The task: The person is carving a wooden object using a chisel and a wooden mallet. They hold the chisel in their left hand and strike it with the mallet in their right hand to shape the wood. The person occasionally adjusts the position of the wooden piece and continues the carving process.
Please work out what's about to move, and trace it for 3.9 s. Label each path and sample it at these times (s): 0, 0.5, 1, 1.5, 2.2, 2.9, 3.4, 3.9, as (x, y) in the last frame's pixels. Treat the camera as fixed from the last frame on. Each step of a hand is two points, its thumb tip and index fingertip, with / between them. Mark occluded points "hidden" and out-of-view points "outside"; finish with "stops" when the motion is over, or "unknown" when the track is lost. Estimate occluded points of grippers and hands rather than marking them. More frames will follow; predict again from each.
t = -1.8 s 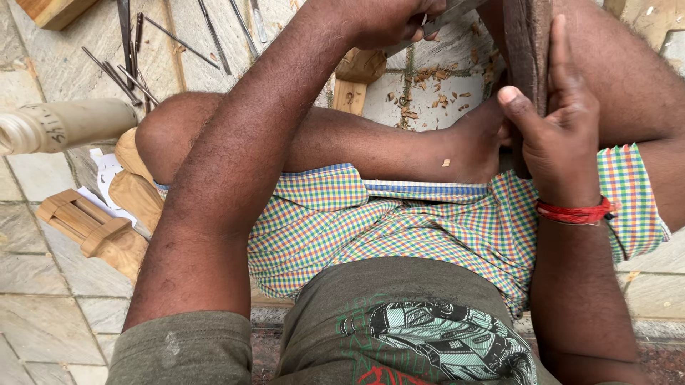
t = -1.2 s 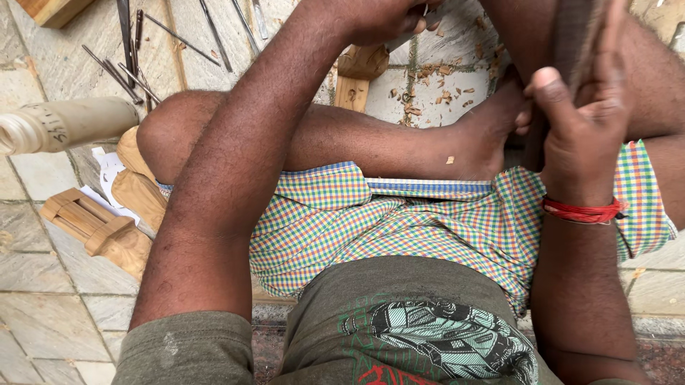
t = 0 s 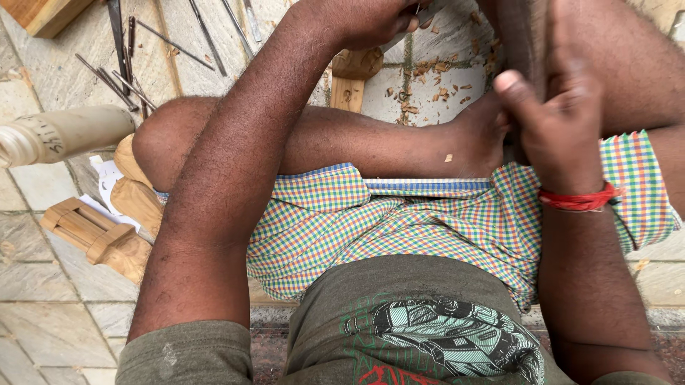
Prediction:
dark wooden mallet stick: (524, 43) (512, 46) (523, 48) (553, 46) (556, 42) (540, 39) (549, 34) (627, 79)
wide flat steel chisel: (407, 30) (415, 22) (416, 24) (418, 26) (410, 24) (402, 22) (395, 21) (347, 22)
right hand: (526, 76)/(578, 13) (506, 66)/(555, 9) (504, 75)/(548, 10) (510, 68)/(539, 14) (517, 58)/(528, 34) (513, 54)/(525, 41) (533, 52)/(540, 26) (625, 58)/(603, 79)

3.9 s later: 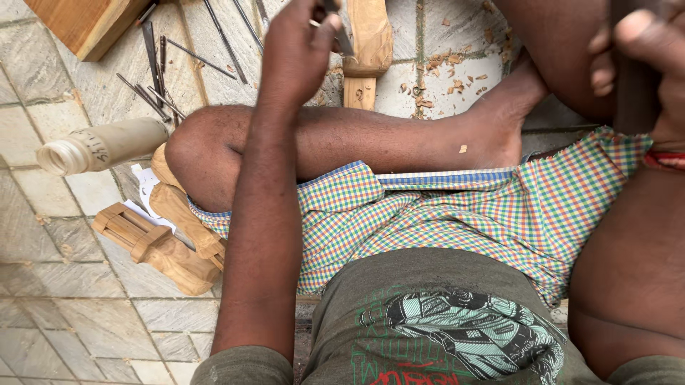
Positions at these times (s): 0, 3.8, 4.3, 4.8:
left hand: (336, 20)/(336, 8) (346, 25)/(333, 28) (346, 33)/(335, 35) (361, 34)/(345, 31)

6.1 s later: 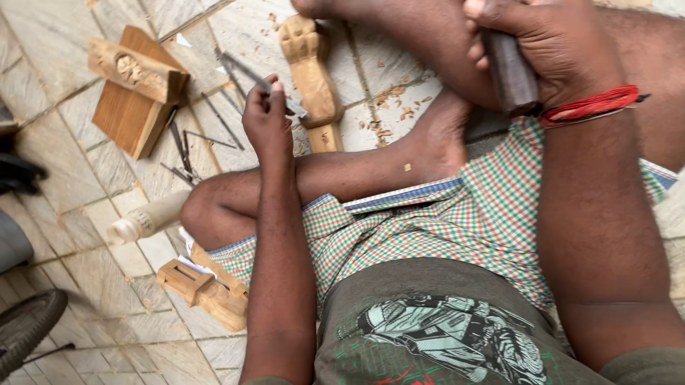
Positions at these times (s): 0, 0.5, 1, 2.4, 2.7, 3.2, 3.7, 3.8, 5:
dark wooden mallet stick: (503, 43) (494, 27) outside outside outside outside outside outside outside
wide flat steel chisel: (263, 84) (237, 100) (248, 119) stops
carved wooden paw leg: (310, 80) (310, 80) (308, 81) (295, 91) (293, 88) (291, 86) (316, 94) (322, 92) (292, 127)
left hand: (275, 85)/(274, 78) (256, 116)/(247, 118) (344, 131)/(308, 115) (306, 133)/(282, 94) (308, 130)/(279, 88) (309, 128)/(280, 87) (320, 139)/(297, 109) (321, 138)/(299, 109) (320, 155)/(307, 163)
right hand: (477, 7)/(476, 11) (484, 11)/outside (461, 5)/outside outside outside outside (446, 0)/outside outside outside

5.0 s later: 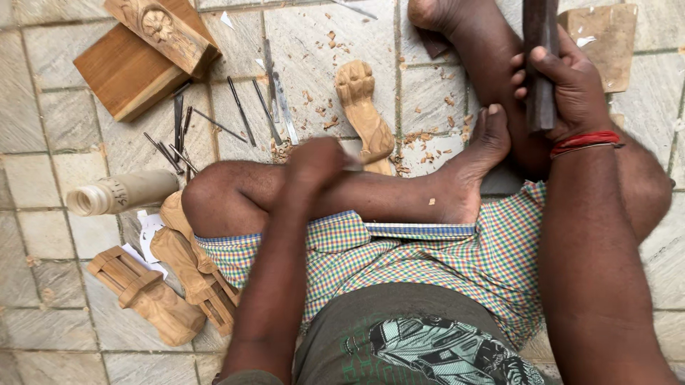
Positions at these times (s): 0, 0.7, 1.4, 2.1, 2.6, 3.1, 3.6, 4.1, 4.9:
dark wooden mallet stick: (539, 43) (536, 26) (537, 41) (524, 83) (499, 83) (478, 77) (463, 79) (455, 78) (466, 79)
thin dark chisel: (242, 110) (242, 110) (250, 112) (393, 72) (388, 85) (388, 84) (388, 83) (379, 82) (367, 84)
left hand: (355, 159)/(336, 164) (258, 107)/(254, 113) (258, 122)/(253, 127) (395, 97)/(404, 76) (394, 97)/(404, 85) (401, 104)/(403, 96) (401, 105)/(401, 99) (394, 103)/(395, 102) (393, 104)/(391, 99)
right hand: (537, 51)/(539, 22) (536, 55)/(532, 53) (535, 60)/(534, 47) (498, 134)/(514, 82) (480, 112)/(497, 73) (453, 108)/(474, 52) (456, 109)/(471, 53) (447, 103)/(458, 49) (453, 102)/(466, 68)

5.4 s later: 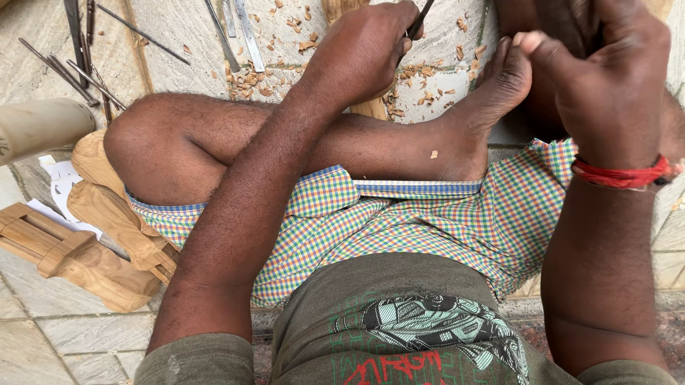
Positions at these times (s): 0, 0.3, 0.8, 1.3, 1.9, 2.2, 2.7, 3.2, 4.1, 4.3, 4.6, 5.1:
dark wooden mallet stick: (567, 21) (562, 24) (555, 20) (519, 61) (518, 67) (519, 78) (517, 56) (522, 47) (535, 47) (539, 58) (525, 61) (539, 61)
carved wooden paw leg: (369, 103) (369, 103) (369, 103) (369, 103) (369, 103) (369, 103) (369, 103) (369, 103) (390, 34) (397, 38) (398, 48) (382, 42)
thin dark chisel: (418, 21) (422, 21) (396, 38) outside (223, 24) stops
narrow grey chisel: (223, 33) (223, 33) (223, 33) (224, 14) outside outside outside (416, 2) outside (371, 21) (407, 67) (365, 69)
left hand: (409, 42)/(410, 33) (408, 44)/(410, 37) (376, 54)/(384, 42) (242, 37)/(227, 35) (245, 30)/(228, 32) (297, 17)/(291, 6) (405, 10)/outside (411, 20)/outside (349, 10)/(340, 4) (395, 61)/(347, 54) (421, 104)/(378, 79) (385, 97)/(367, 69)
right hand: (527, 68)/(549, 26) (521, 60)/(543, 23) (527, 69)/outside (496, 99)/(512, 47) (499, 99)/(507, 58) (499, 102)/(509, 64) (496, 86)/(508, 40) (497, 72)/(500, 44) (509, 82)/(529, 30) (515, 88)/(531, 36) (509, 82)/(542, 30) (524, 78)/(546, 30)

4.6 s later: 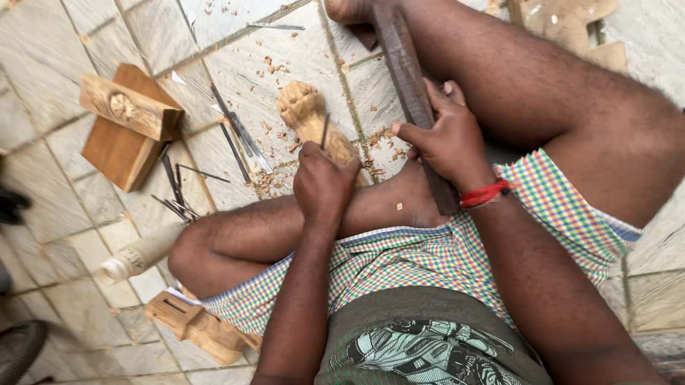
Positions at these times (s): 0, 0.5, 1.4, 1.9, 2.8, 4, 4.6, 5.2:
dark wooden mallet stick: (413, 105) (427, 101) (424, 104) (406, 107) (400, 110) (375, 98) (392, 94) (386, 98)
carved wooden paw leg: (318, 128) (324, 122) (321, 117) (324, 150) stops
narrow grey chisel: (323, 139) (306, 147) (327, 128) (275, 89) (307, 109) (313, 118) (323, 112) (340, 113)
left hand: (361, 156)/(320, 149) (336, 158)/(325, 142) (356, 151)/(317, 142) (292, 99)/(308, 93) (330, 111)/(326, 100) (336, 116)/(331, 106) (343, 111)/(342, 105) (352, 106)/(352, 102)
right hand: (398, 126)/(423, 77) (408, 120)/(431, 75) (406, 126)/(416, 80) (392, 132)/(396, 84) (388, 132)/(389, 89) (394, 121)/(382, 82) (402, 119)/(398, 88) (386, 120)/(386, 81)

